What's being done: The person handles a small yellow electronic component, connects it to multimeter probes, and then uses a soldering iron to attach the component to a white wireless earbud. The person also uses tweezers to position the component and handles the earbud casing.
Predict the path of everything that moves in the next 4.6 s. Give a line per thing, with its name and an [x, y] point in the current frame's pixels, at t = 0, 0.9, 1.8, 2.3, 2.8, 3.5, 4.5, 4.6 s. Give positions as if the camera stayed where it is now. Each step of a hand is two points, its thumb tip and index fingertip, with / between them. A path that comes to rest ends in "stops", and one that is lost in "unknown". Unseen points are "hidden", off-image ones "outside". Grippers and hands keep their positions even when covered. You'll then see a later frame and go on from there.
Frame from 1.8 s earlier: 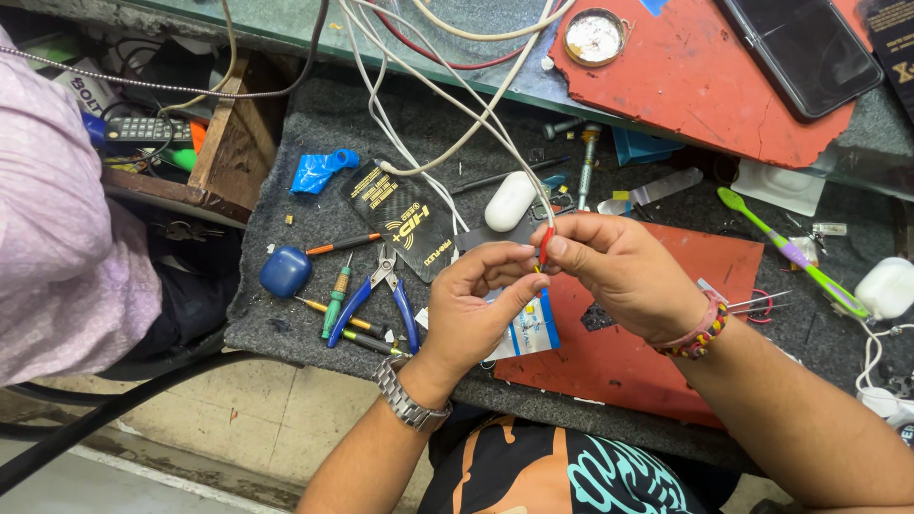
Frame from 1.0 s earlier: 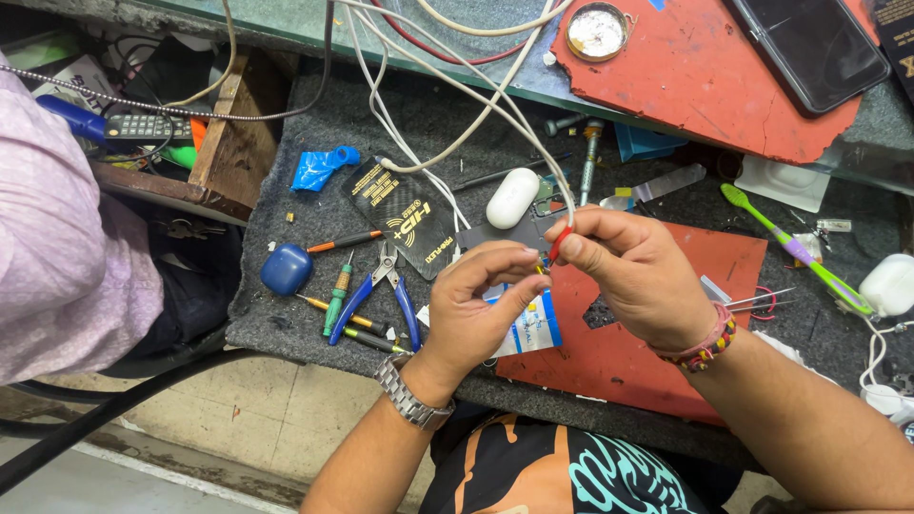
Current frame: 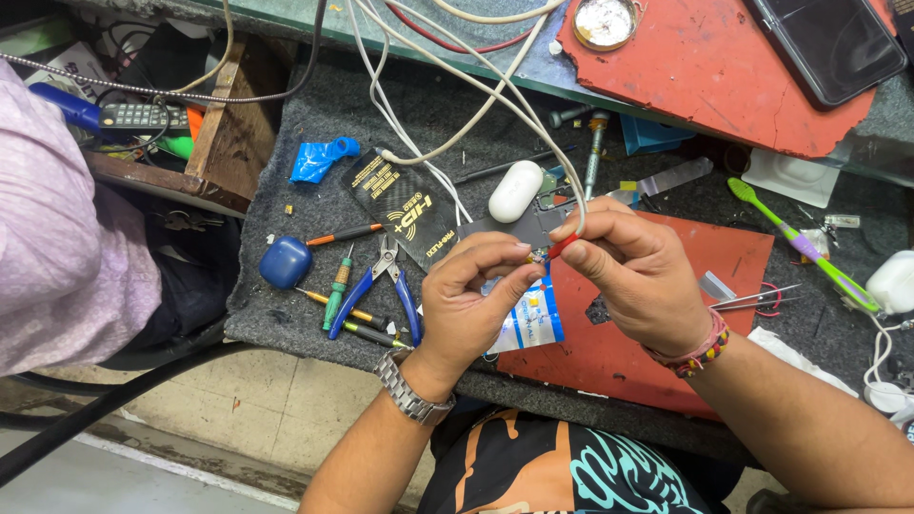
red alligator clip with white lead: [561, 246] [544, 235] [550, 242] [545, 245] [542, 243] [539, 239] [538, 220] [542, 224]
small yellow component: [536, 257] [526, 259] [522, 265] [525, 267] [526, 270] hidden [516, 232] [518, 236]
left hand: [535, 276]/[527, 252] [529, 275]/[520, 247] [532, 274]/[511, 256] [530, 275]/[512, 260] [528, 281]/[515, 266] [541, 283]/[521, 271] [517, 249]/[512, 222] [519, 250]/[517, 223]
right hand: [568, 255]/[557, 246] [578, 235]/[547, 213] [560, 280]/[537, 255] [556, 283]/[539, 260] [552, 290]/[537, 271] [543, 282]/[533, 263] [559, 230]/[549, 198] [553, 233]/[538, 211]

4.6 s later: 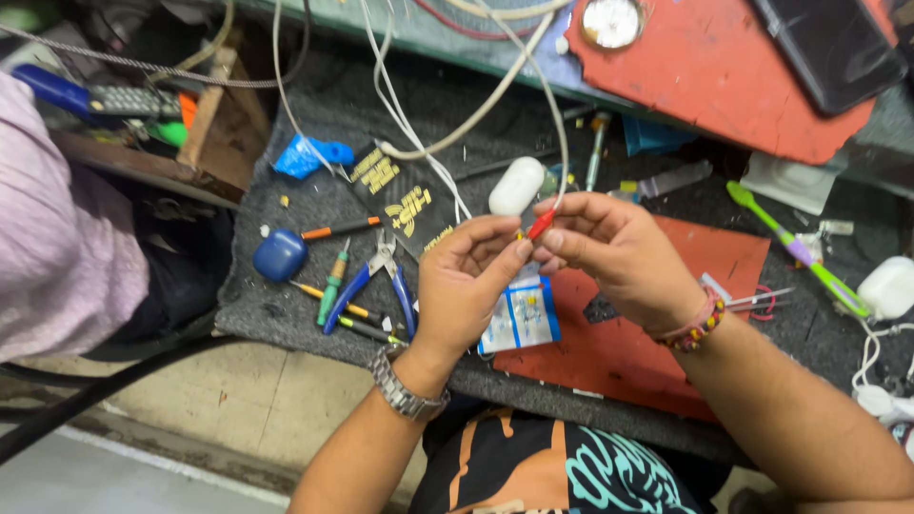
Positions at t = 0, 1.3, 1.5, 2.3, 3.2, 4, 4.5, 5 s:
small yellow component: [520, 237] [630, 271] [567, 335] hidden hidden [598, 365] stops
blue and white plastic packet: [521, 316] [521, 316] [545, 323] [615, 410] [659, 387] [659, 468] hidden hidden
left hand: [521, 251]/[519, 224] [569, 308]/[573, 289] [547, 302]/[551, 262] [592, 396]/[586, 362] [626, 378]/[630, 370] [625, 452]/[618, 446] outside outside
right hand: [555, 235]/[540, 211] [629, 282]/[627, 260] [586, 335]/[593, 327] [598, 392]/[615, 386] [660, 319]/[651, 351] [703, 419]/[701, 444] outside outside

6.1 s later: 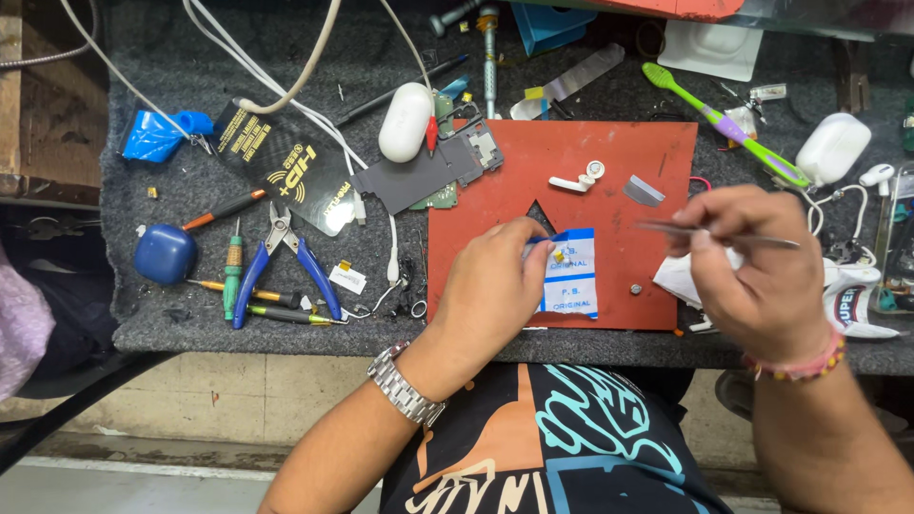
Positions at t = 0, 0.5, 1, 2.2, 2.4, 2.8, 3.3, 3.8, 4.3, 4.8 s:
small yellow component: [558, 257] [558, 262] [556, 264] hidden hidden hidden [532, 276] [541, 279] hidden hidden
blue and white plastic packet: [567, 274] [571, 277] [573, 280] [562, 289] [568, 278] [542, 277] [529, 303] [529, 298] [530, 311] [526, 313]
metal tweezers: [718, 236] [613, 278] [622, 275] [613, 294] [601, 299] [598, 302] [594, 305] [590, 308] [594, 294] [593, 313]
left hand: [548, 245]/[541, 244] [549, 252]/[539, 255] [547, 257]/[540, 256] [568, 298]/[564, 269] [569, 289]/[566, 284] [530, 264]/[526, 274] [521, 269]/[520, 261] [539, 292]/[517, 246] [541, 296]/[538, 281] [536, 325]/[542, 307]
right hand: [697, 234]/[718, 221] [596, 278]/[623, 278] [603, 270]/[627, 273] [580, 292]/[582, 276] [573, 298]/[578, 286] [557, 300]/[549, 288] [548, 279]/[563, 271] [554, 290]/[569, 283] [558, 294]/[555, 277] [555, 322]/[559, 308]

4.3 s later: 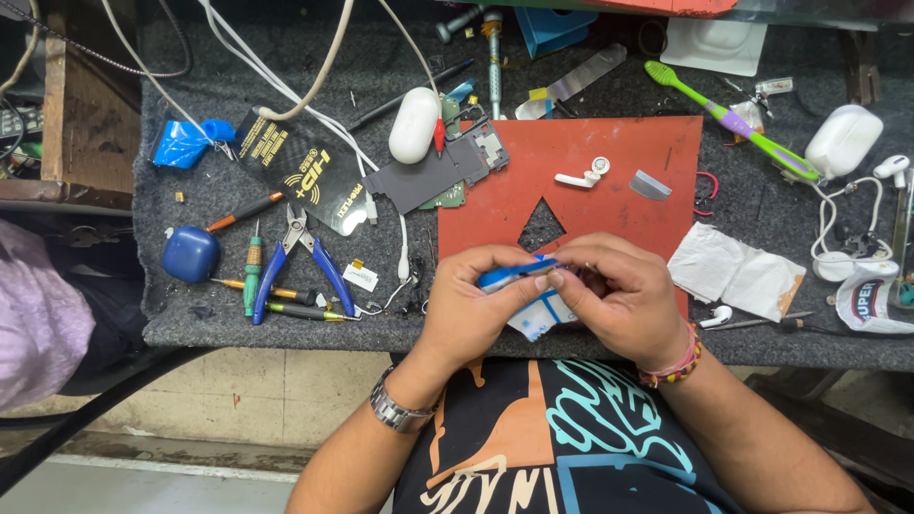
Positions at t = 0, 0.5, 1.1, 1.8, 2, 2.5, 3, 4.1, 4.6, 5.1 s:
small yellow component: hidden hidden [547, 304] [550, 293] [539, 294] [536, 312] [532, 332] [528, 321] [526, 321] [523, 331]
blue and white plastic packet: [531, 297] [528, 298] [534, 318] [328, 434] [314, 451] hidden hidden hidden hidden hidden
metal tweezers: [593, 277] [591, 295] [607, 297] [608, 287] [596, 295] [613, 400] [593, 379] [581, 352] [580, 350] [603, 367]
left hand: [542, 282]/[539, 267] [537, 309]/[542, 292] [540, 313]/[544, 296] [332, 424]/[329, 404] [335, 424]/[314, 379] [527, 341]/[544, 319] [520, 333]/[542, 323] [516, 325]/[540, 310] [513, 324]/[537, 309] [510, 337]/[529, 320]
right hand: [559, 279]/[555, 263] [557, 308]/[560, 293] [558, 316]/[559, 297] [560, 305]/[564, 295] [546, 305]/[548, 293] [541, 351]/[562, 347] [529, 337]/[544, 329] [527, 324]/[541, 318] [524, 324]/[539, 318] [527, 345]/[549, 327]

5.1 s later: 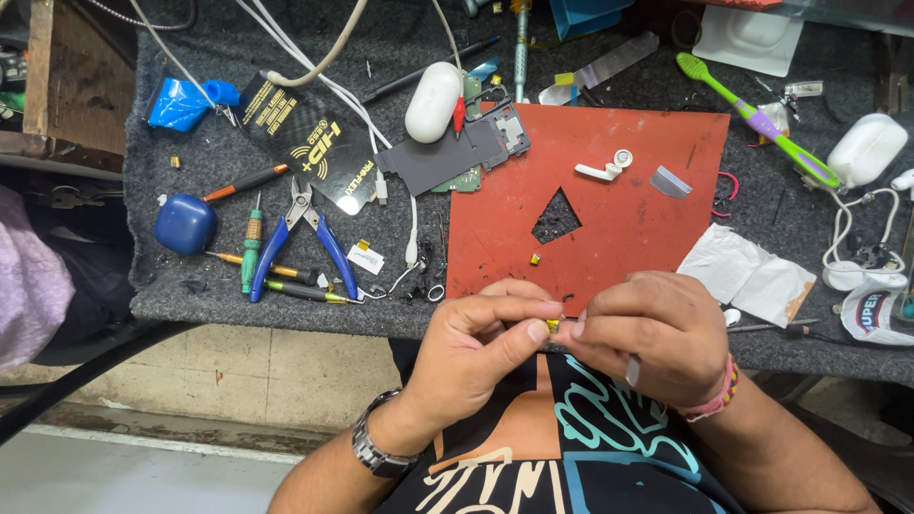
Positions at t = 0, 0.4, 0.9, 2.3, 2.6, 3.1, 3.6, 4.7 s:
red alligator clip with white lead: [460, 114] [460, 114] [460, 114] [456, 98] [451, 108] [441, 127] [473, 263] [477, 264]
small yellow component: [551, 326] [562, 335] [560, 337] [462, 253] [466, 258] [436, 255] [436, 269] [446, 277]
metal tweezers: [633, 367] [656, 372] [659, 376] [548, 264] stops
left hand: [536, 331]/[557, 315] [551, 349]/[561, 327] [546, 343]/[554, 327] [448, 258]/[462, 241] [461, 273]/[467, 248] [434, 270]/[438, 242] [434, 285]/[439, 253] [449, 290]/[450, 257]
right hand: [553, 340]/[582, 324] [565, 344]/[580, 320] [567, 345]/[577, 320] [472, 119]/[445, 114] [469, 98]/[451, 89] [459, 129]/[429, 111] [474, 272]/[452, 239] [476, 271]/[453, 242]

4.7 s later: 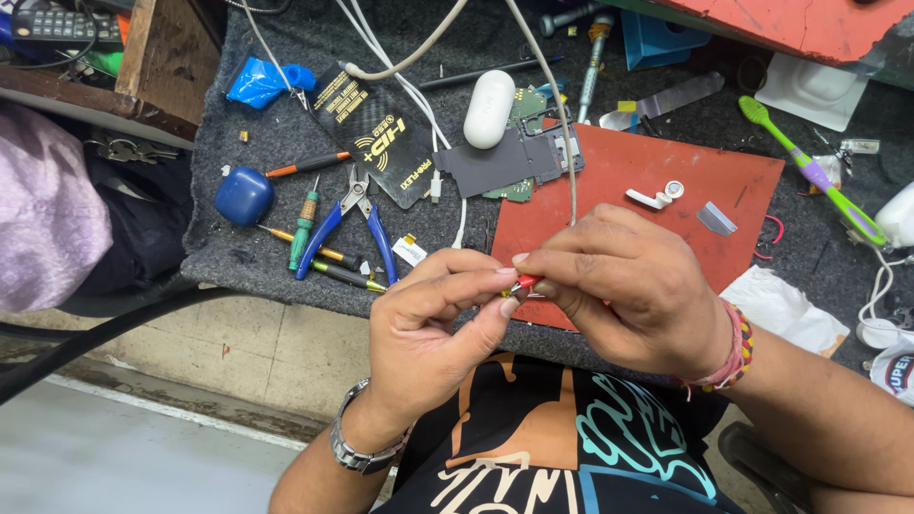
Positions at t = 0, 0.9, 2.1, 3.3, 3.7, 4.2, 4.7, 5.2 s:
red alligator clip with white lead: [526, 283] [524, 286] [468, 290] [310, 284] [313, 291] [315, 413] [387, 362] [435, 355]
small yellow component: [506, 293] [506, 292] [452, 317] [314, 332] [326, 332] [342, 423] [419, 349] [459, 344]
bare metal clip with gray lead: [300, 97] [300, 97] [300, 97] hidden [293, 39] [576, 186] [613, 281] [527, 306]
left hand: [505, 304]/[513, 274] [507, 307]/[513, 276] [471, 325]/[446, 307] [343, 334]/[299, 314] [353, 337]/[313, 316] [375, 427]/[324, 406] [439, 353]/[408, 338] [466, 350]/[458, 326]
right hand: [537, 291]/[524, 262] [541, 292]/[526, 263] [548, 121]/[542, 109] [227, 53]/outside [274, 37]/[250, 18] [585, 162]/[558, 148] [623, 306]/[600, 286] [524, 337]/[521, 317]

